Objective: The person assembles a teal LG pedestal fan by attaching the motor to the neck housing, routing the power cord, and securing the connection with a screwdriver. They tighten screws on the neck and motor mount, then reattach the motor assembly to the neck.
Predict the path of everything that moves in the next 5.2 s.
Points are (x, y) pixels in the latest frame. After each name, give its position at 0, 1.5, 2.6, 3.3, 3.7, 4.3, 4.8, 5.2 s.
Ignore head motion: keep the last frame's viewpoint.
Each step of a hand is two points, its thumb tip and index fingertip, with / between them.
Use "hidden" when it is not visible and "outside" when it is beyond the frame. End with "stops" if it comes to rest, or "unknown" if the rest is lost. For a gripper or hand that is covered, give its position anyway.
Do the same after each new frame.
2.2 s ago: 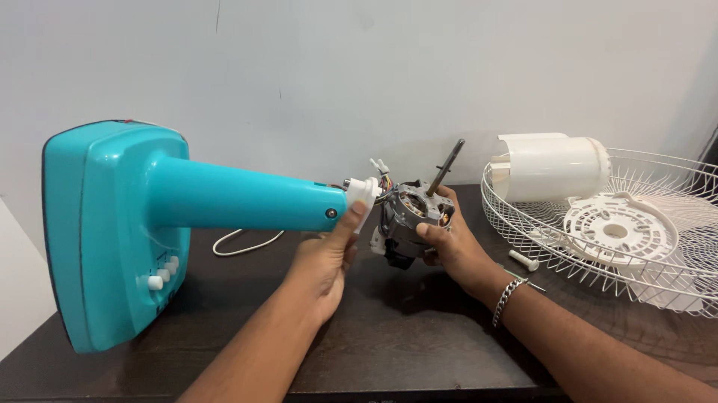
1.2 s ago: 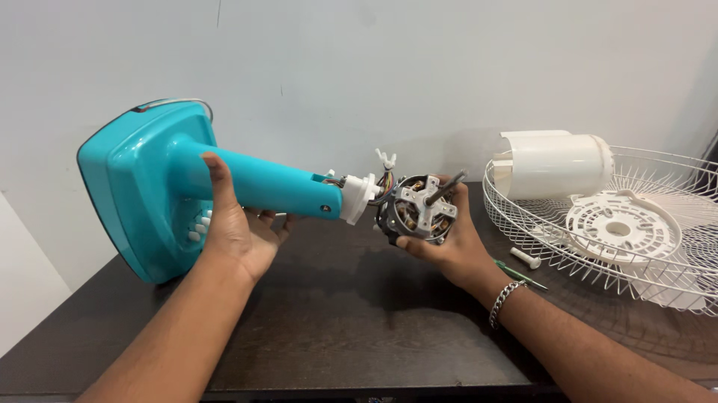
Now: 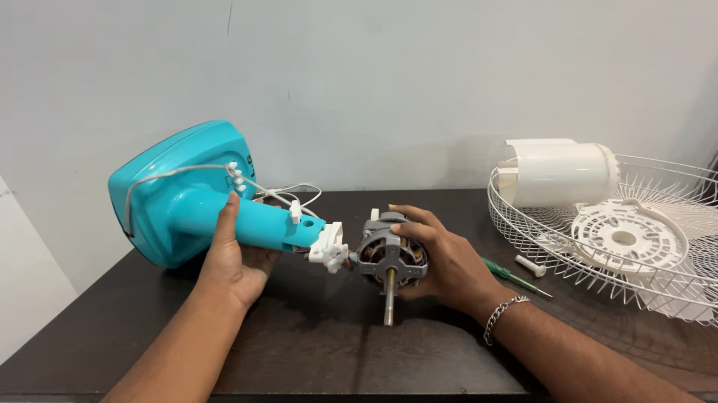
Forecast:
teal fan base with neck: (208, 207) (206, 206) (211, 183) (168, 165) (181, 183) (196, 215) (205, 214) (205, 214)
metal fan motor with shaft: (393, 255) (401, 246) (421, 225) (433, 223) (426, 225) (418, 236) (414, 239) (410, 240)
white plastic wing knob: (295, 209) (301, 204) (316, 187) (333, 206) (317, 197) (312, 199) (317, 206) (317, 206)
left hand: (232, 195)/(252, 201) (186, 187)/(152, 156) (183, 168)/(131, 143) (170, 220)/(75, 206) (153, 188)/(82, 171) (178, 179)/(145, 143) (189, 153)/(162, 128) (288, 214)/(302, 257)
right hand: (390, 291)/(396, 224) (396, 293)/(404, 213) (417, 258)/(433, 194) (433, 232)/(441, 194) (422, 253)/(438, 195) (405, 277)/(431, 202) (405, 279)/(427, 204) (404, 288)/(418, 205)

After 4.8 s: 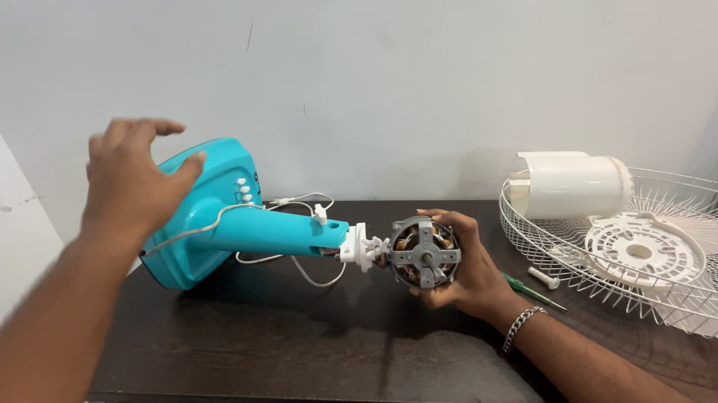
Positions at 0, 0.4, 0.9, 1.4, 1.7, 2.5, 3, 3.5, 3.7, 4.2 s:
green screwdriver: (530, 291) (530, 291) (530, 291) hidden hidden (490, 280) (512, 247) (501, 267) (499, 256) (421, 191)
white plastic wing knob: (320, 213) (320, 213) (320, 213) (320, 213) (320, 213) (320, 213) (320, 213) (320, 213) (320, 213) (340, 224)
left hand: (207, 163)/(182, 139) (301, 225)/(312, 268) (307, 213)/(368, 236) (317, 214)/(367, 240) (317, 211)/(368, 236) (312, 217)/(355, 231) (320, 217)/(359, 235) (314, 218)/(363, 237) (323, 219)/(359, 240) (322, 215)/(360, 234)
right hand: (414, 293)/(437, 219) (412, 302)/(429, 219) (413, 302)/(421, 227) (406, 307)/(412, 228) (425, 319)/(418, 218) (494, 287)/(491, 270) (506, 263)/(512, 264) (489, 276)/(495, 267) (491, 262)/(489, 236) (410, 210)/(425, 216)

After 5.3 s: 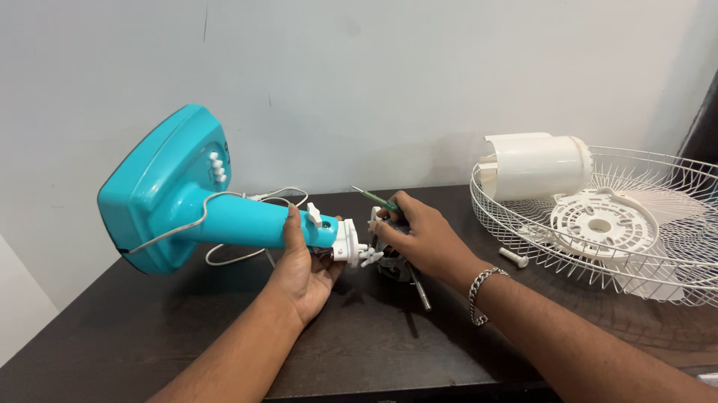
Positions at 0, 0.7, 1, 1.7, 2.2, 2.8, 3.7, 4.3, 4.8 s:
teal fan base with neck: (191, 206) (200, 212) (197, 214) (205, 214) stops
metal fan motor with shaft: (401, 249) (400, 250) (401, 249) (417, 253) stops
green screwdriver: (380, 201) (381, 204) (379, 192) (361, 187) (358, 189) (350, 191) (346, 189) (345, 196) (338, 185)
white plastic wing knob: (314, 214) (314, 214) (313, 215) (327, 218) stops
left hand: (289, 208)/(327, 221) (290, 209)/(329, 226) (302, 211)/(327, 225) (318, 213)/(333, 224) (321, 212)/(337, 224) stops
right hand: (372, 226)/(392, 224) (373, 228)/(391, 228) (392, 199)/(394, 218) (348, 193)/(363, 196) (345, 187)/(362, 199) (335, 167)/(348, 171) (344, 128)/(347, 159) (348, 132)/(350, 169) (333, 141)/(321, 152)

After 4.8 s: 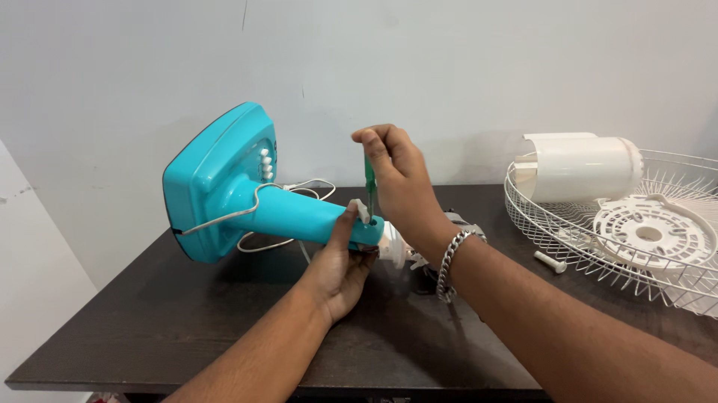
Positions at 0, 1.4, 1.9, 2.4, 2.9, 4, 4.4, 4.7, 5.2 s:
teal fan base with neck: (241, 199) (249, 203) (247, 203) (243, 205) (243, 205) (242, 203) (231, 196) (227, 200) (222, 182)
green screwdriver: (370, 180) hidden (390, 317) (424, 212) hidden hidden hidden hidden hidden
white plastic wing knob: (361, 209) (358, 211) (355, 213) (353, 214) (350, 214) hidden hidden (346, 215) (358, 199)
left hand: (352, 205)/(366, 221) (348, 207)/(364, 218) (332, 202)/(356, 217) (306, 209)/(367, 219) (308, 209)/(364, 222) (306, 208)/(360, 216) (329, 205)/(360, 215) (318, 203)/(352, 213) (335, 206)/(336, 189)
right hand: (368, 136)/(355, 146) (358, 385)/(377, 324) (395, 326)/(387, 314) (356, 180)/(363, 197) (359, 225)/(352, 217) (336, 213)/(379, 212) (338, 220)/(379, 223) (360, 216)/(361, 222) (344, 207)/(380, 215)

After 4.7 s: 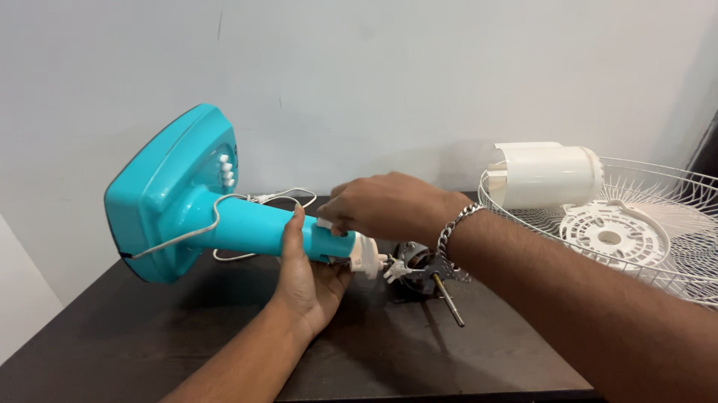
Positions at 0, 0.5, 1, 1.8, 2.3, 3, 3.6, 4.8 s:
teal fan base with neck: (200, 209) (194, 191) (183, 189) (185, 194) (194, 197) (199, 200) stops
white plastic wing knob: (325, 223) (341, 206) (332, 215) (336, 219) (340, 217) (339, 223) (342, 225) (345, 218)
left hand: (296, 211)/(332, 220) (314, 214)/(315, 196) (254, 213)/(313, 198) (271, 214)/(326, 200) (276, 217)/(321, 199) (278, 218)/(324, 201) (283, 220)/(341, 209) (296, 217)/(332, 200)
right hand: (340, 223)/(341, 229) (322, 215)/(361, 221) (327, 235)/(334, 214) (333, 226)/(334, 218) (325, 221)/(360, 218) (330, 198)/(370, 223) (346, 227)/(329, 233) (341, 224)/(339, 220)

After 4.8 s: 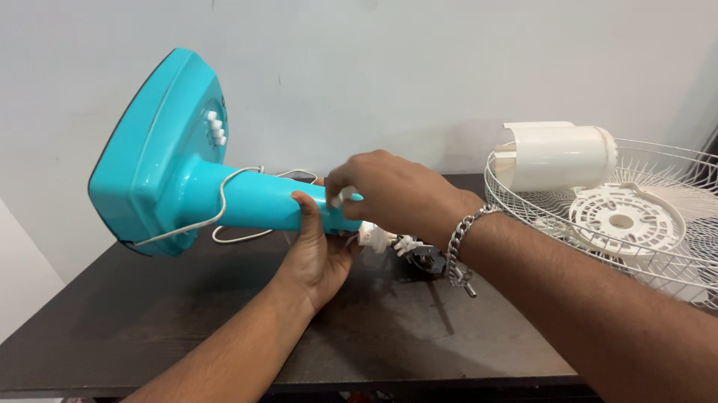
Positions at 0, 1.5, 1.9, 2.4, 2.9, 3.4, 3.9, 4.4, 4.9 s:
green screwdriver: hidden hidden hidden (405, 159) (376, 177) (373, 171) (365, 175) (367, 166) (360, 166)
white plastic wing knob: (343, 196) (511, 252) (512, 259) (512, 259) (512, 259) (512, 259) (512, 259) hidden hidden
left hand: (294, 198)/(332, 183) (334, 197)/(320, 181) (335, 200)/(321, 182) (335, 202)/(322, 184) (340, 202)/(325, 184) (342, 201)/(326, 183) (339, 203)/(326, 185) stops
right hand: (341, 205)/(339, 202) (502, 261)/(504, 257) (496, 206)/(512, 183) (453, 76)/(446, 121) (403, 116)/(392, 143) (389, 122)/(379, 144) (382, 116)/(369, 138) (362, 159)/(356, 117) (354, 165)/(341, 137)

